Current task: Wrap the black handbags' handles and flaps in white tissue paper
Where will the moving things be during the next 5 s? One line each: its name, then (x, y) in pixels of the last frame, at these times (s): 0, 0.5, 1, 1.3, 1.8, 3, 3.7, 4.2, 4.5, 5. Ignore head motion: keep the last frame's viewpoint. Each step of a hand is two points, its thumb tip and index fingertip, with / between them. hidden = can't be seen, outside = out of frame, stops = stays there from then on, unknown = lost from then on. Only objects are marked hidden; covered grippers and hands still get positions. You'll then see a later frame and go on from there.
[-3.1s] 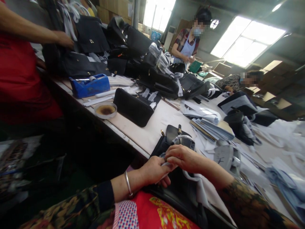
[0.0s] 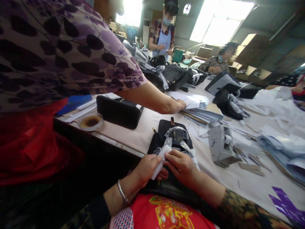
black handbag with gold clasp: (172, 167) (171, 167) (171, 168) (172, 169) (172, 167) (172, 167) (173, 167) (176, 164) (179, 165) (182, 163)
white tissue strap wrapping: (161, 162) (161, 161) (163, 161) (164, 155) (165, 155) (160, 163) (161, 161) (162, 159) (164, 159) (166, 158)
left hand: (164, 154)/(165, 163) (164, 153)/(165, 162) (165, 155)/(166, 164) (165, 157)/(167, 168) (166, 157)/(166, 167) (165, 153)/(166, 164) (166, 154)/(165, 163) (168, 154)/(164, 161) (171, 156)/(165, 160) (175, 156)/(167, 160)
right hand: (166, 161)/(163, 160) (166, 156)/(168, 161) (164, 155)/(168, 161) (163, 155)/(168, 161) (163, 154)/(167, 160) (162, 155)/(166, 164) (161, 156)/(163, 162) (252, 144)/(250, 143) unknown

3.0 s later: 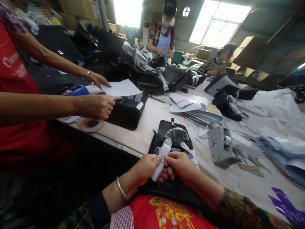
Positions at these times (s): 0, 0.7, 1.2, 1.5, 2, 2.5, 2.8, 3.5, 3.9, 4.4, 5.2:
black handbag with gold clasp: (173, 168) (173, 168) (176, 165) (179, 166) (182, 164) (175, 167) (174, 169) (171, 169) (172, 168) (172, 167) (171, 166)
white tissue strap wrapping: (161, 163) (161, 162) (162, 160) (164, 159) (167, 159) (164, 160) (163, 157) (164, 156) (163, 155) (159, 159) (155, 158)
piece of clear tape: hidden hidden hidden hidden (236, 161) (188, 157) (165, 155) hidden hidden hidden hidden
left hand: (165, 154)/(166, 165) (166, 154)/(165, 164) (168, 155)/(164, 162) (171, 157)/(165, 161) (175, 156)/(167, 161) (169, 156)/(166, 162) (168, 157)/(167, 162) (163, 160)/(162, 163) (165, 157)/(164, 161) (162, 153)/(165, 161) (155, 153)/(162, 161)
right hand: (162, 156)/(166, 165) (161, 157)/(164, 163) (251, 145)/(248, 144) unknown

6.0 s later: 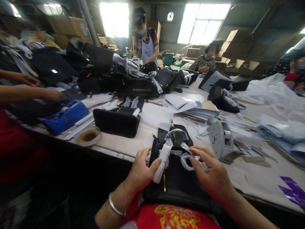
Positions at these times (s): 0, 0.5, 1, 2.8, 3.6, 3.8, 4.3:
black handbag with gold clasp: (174, 173) (179, 173) (180, 174) (177, 160) (176, 163) stops
white tissue paper sheet: (156, 116) (156, 116) (156, 116) (164, 116) (164, 115) (161, 113) (159, 115)
left hand: (160, 160)/(154, 148) (159, 155)/(155, 153) (157, 154)/(155, 155) (162, 123)/(162, 121) (161, 125)/(159, 123) (156, 120)/(155, 122) (153, 125)/(152, 130)
right hand: (192, 158)/(188, 151) (204, 166)/(200, 165) (200, 164)/(193, 161) (195, 161)/(188, 158) (191, 136)/(186, 135) (187, 134)/(178, 132) (185, 133)/(182, 133)

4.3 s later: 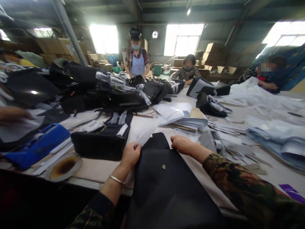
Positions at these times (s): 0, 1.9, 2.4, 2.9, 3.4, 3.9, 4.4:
black handbag with gold clasp: (167, 188) (166, 188) (166, 183) (166, 179) (170, 191) (169, 189) (163, 190)
white tissue paper sheet: (145, 132) (145, 150) (136, 160) (141, 175) (140, 167) hidden hidden
left hand: (140, 144)/(140, 149) (129, 150)/(131, 154) (126, 156)/(126, 162) (123, 158)/(124, 162) (126, 158)/(125, 155) unknown
right hand: (176, 148)/(173, 148) (164, 157)/(166, 155) unknown

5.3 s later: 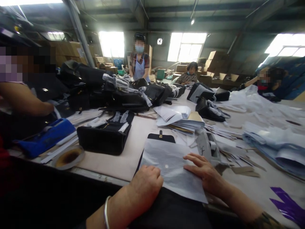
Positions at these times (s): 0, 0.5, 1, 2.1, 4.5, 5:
white tissue paper sheet: (171, 169) (162, 164) (162, 157) (158, 169) (170, 168) (166, 167)
left hand: (158, 185)/(158, 187) (157, 186)/(160, 188) (178, 184)/(176, 168) (151, 170)/(150, 150) (177, 185)/(174, 159) (175, 186)/(173, 159)
right hand: (193, 172)/(183, 169) (167, 172)/(162, 157) (158, 180)/(155, 160) (155, 171)/(156, 155) unknown

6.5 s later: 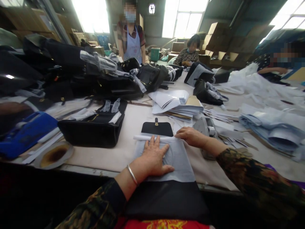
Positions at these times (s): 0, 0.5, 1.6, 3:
black handbag with gold clasp: (162, 183) (162, 183) (159, 182) (131, 195)
white tissue paper sheet: (164, 160) (162, 160) (164, 161) (154, 171)
rolled white paper tube: (153, 138) (154, 138) (151, 139) (135, 142)
left hand: (174, 171)/(169, 145) (173, 170)/(168, 145) (164, 152)/(161, 141) (146, 156)/(141, 145)
right hand: (181, 135)/(173, 137) (161, 144)/(157, 139) (157, 128)/(158, 123) (161, 158)/(158, 157)

